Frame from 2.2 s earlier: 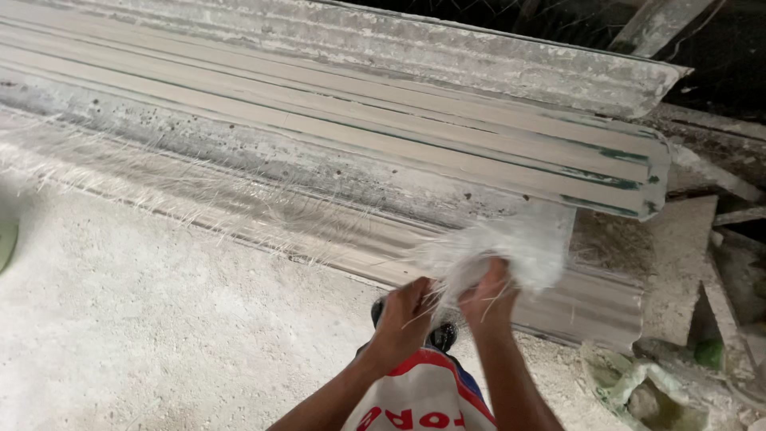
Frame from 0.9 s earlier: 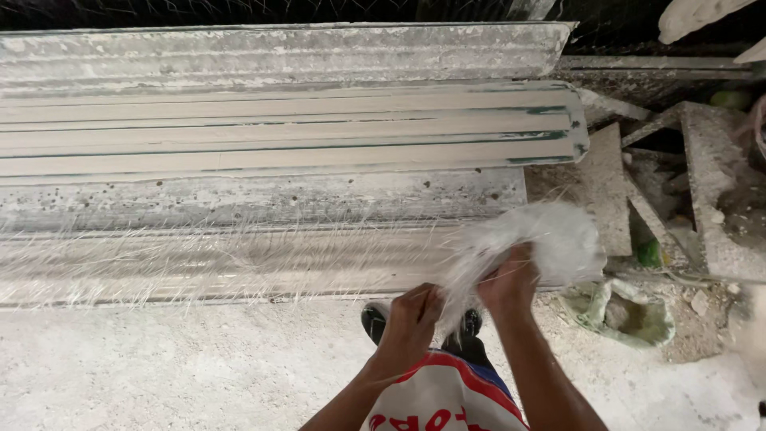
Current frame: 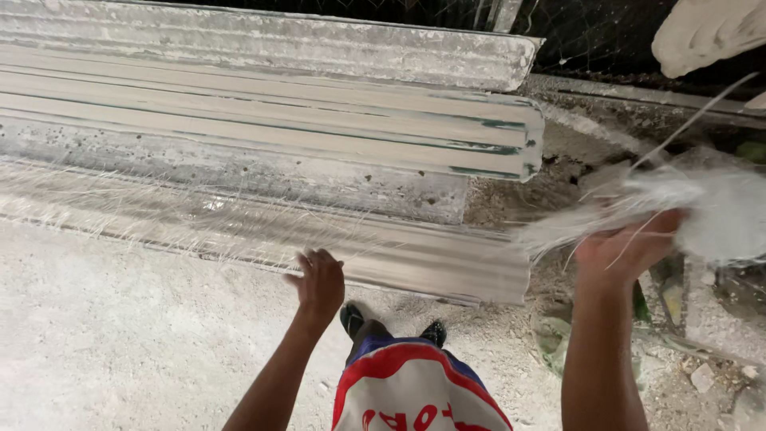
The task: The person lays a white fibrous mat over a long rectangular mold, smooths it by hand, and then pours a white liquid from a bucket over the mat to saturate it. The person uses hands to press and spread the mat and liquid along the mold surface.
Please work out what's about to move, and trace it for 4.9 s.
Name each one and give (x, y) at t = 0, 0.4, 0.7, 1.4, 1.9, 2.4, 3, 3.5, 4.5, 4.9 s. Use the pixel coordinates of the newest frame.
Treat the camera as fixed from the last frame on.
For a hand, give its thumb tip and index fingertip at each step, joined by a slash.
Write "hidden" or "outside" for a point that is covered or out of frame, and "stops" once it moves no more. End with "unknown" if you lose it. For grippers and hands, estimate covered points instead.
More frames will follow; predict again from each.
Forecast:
bundle of white fiberglass strands: (670, 210) (664, 216) (590, 242) (563, 261) (757, 262) outside outside (713, 245) (702, 233) (616, 252)
left hand: (344, 257)/(338, 249) (388, 267)/(391, 275) (410, 274)/(401, 251) (455, 298)/(455, 296) (439, 283)/(433, 290) (421, 281)/(415, 281) (398, 278)/(393, 276) (304, 260)/(301, 260) (341, 253)/(339, 255) (465, 297)/(469, 302)
right hand: (604, 214)/(607, 204) (609, 207)/(610, 199) (595, 244)/(605, 234) (613, 254)/(610, 240) outside outside outside/(762, 246) (753, 237)/(721, 223) (714, 227)/(679, 213) (594, 245)/(570, 235)

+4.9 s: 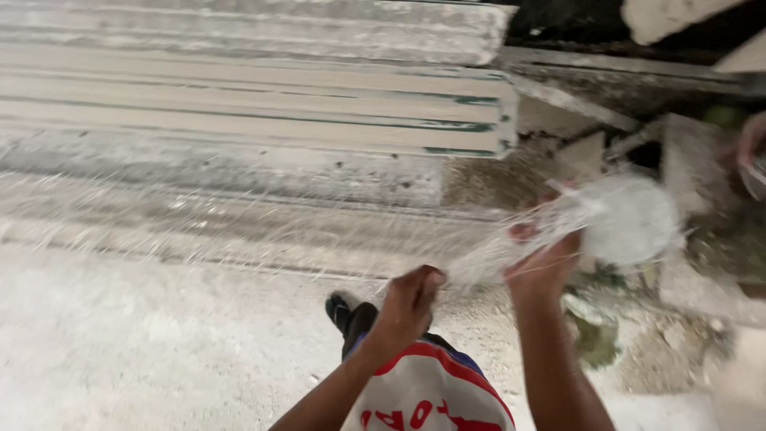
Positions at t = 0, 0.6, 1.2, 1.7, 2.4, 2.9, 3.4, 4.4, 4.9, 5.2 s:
bundle of white fiberglass strands: (586, 221) (674, 282) outside (672, 282) outside (749, 274) (600, 186) (329, 155) (89, 188) (56, 131)
left hand: (437, 274)/(443, 279) (515, 259)/(510, 236) (446, 263)/(436, 263) (495, 279)/(495, 279) (449, 263)/(453, 249) (438, 243)/(436, 237) (270, 229)/(269, 224) (150, 250)/(151, 251) (35, 226)/(68, 222) outside
right hand: (566, 216)/(543, 207) (652, 257)/(630, 238) outside (653, 263)/(627, 255) outside (742, 268)/(713, 254) (611, 187)/(591, 166) (331, 133)/(324, 121) (90, 165)/(86, 156) (113, 102)/(117, 89)

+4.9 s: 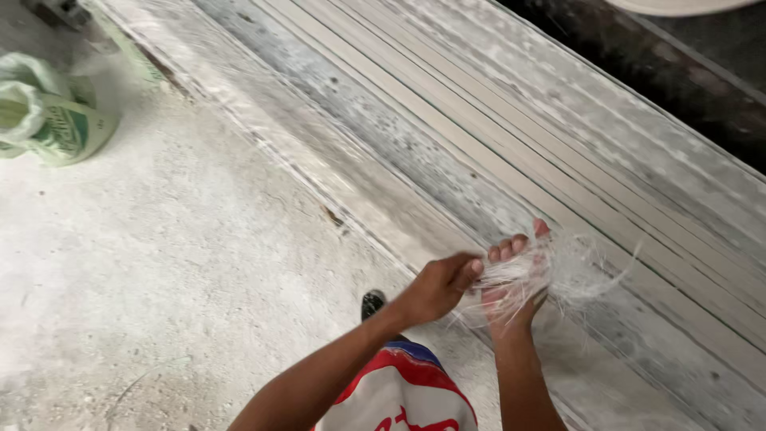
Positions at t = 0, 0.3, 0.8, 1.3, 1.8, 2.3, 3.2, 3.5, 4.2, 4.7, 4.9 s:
bundle of white fiberglass strands: (545, 272) (571, 215) (450, 184) (385, 102) (322, 61) (241, 28) (280, 9) outside outside outside outside
left hand: (471, 268)/(475, 269) (369, 194)/(361, 199) (302, 117)/(300, 119) (245, 59)/(247, 68) (216, 47)/(214, 50) (221, 34)/(223, 53) (178, 0)/(181, 3) outside outside outside outside
right hand: (550, 247)/(541, 231) (604, 207)/(600, 191) (467, 159)/(467, 147) (415, 87)/(403, 83) (346, 38)/(346, 41) (262, 13)/(269, 11) outside outside outside outside outside

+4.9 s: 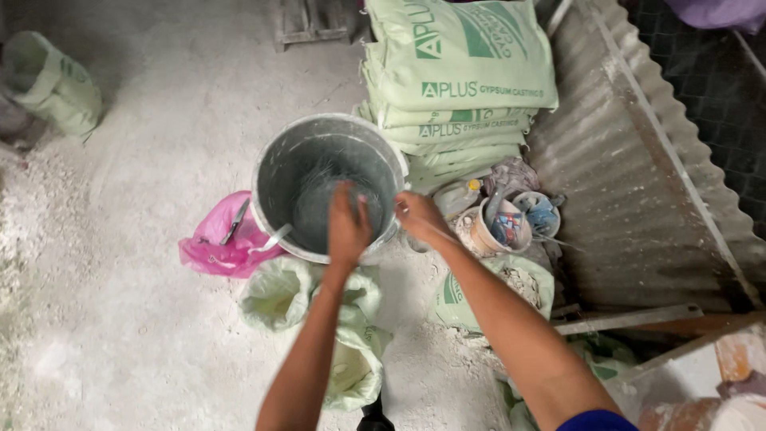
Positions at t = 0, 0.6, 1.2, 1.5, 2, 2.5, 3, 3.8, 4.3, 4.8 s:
small white plastic scoop: outside outside outside (757, 383) (761, 379) outside (693, 363) outside outside outside
left hand: (362, 205)/(350, 187) (573, 382)/(572, 372) outside (702, 374)/(677, 350) (703, 351)/(693, 336) outside (639, 348)/(651, 327) outside outside outside
right hand: (397, 212)/(398, 206) (542, 367)/(568, 297) outside outside outside outside outside outside outside outside

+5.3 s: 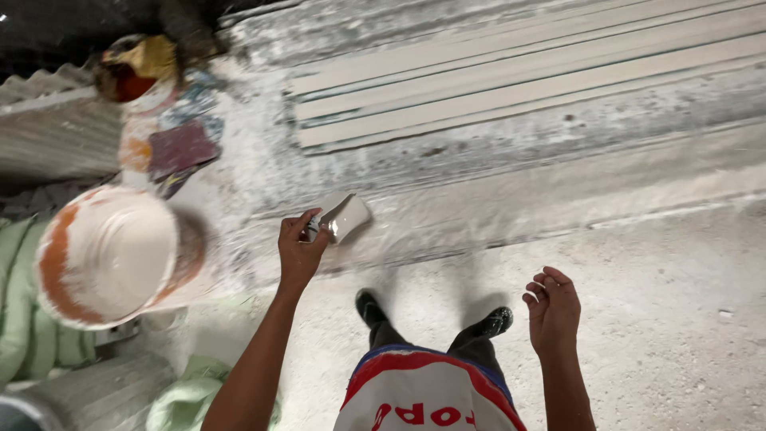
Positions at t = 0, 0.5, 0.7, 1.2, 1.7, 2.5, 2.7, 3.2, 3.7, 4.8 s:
small white plastic scoop: (345, 219) (529, 170) (627, 146) outside outside outside outside outside outside (311, 215)
left hand: (326, 228)/(321, 211) (511, 172)/(508, 153) (608, 147)/(607, 128) outside outside outside outside outside outside (323, 232)/(298, 237)
right hand: (549, 280)/(547, 270) (761, 297)/(756, 287) outside outside outside outside outside outside outside (532, 135)/(518, 139)

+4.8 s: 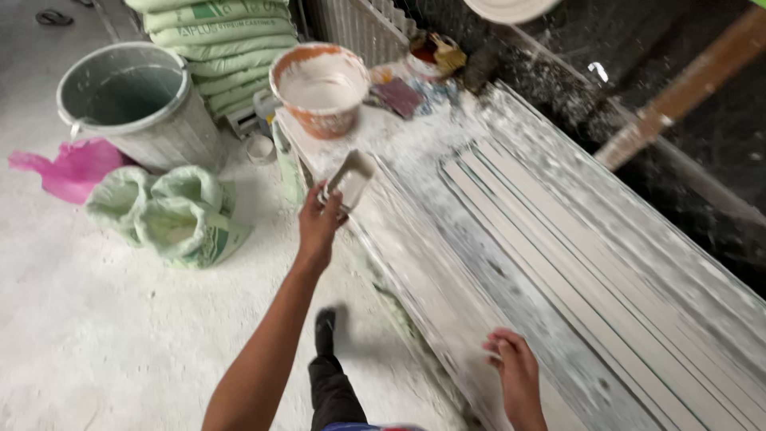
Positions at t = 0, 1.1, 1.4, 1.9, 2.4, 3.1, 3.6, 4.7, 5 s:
small white plastic scoop: (349, 181) (359, 112) (361, 93) (361, 169) (355, 166) (395, 226) (465, 337) outside outside
left hand: (338, 192)/(329, 180) (340, 108)/(347, 102) (340, 84)/(351, 86) (345, 158)/(347, 155) (345, 158)/(349, 152) (389, 219)/(399, 208) (459, 327)/(470, 313) outside outside
right hand: (507, 345)/(498, 336) (449, 313)/(450, 307) (448, 317)/(449, 310) (457, 404)/(457, 395) (424, 392)/(427, 383) outside outside outside outside

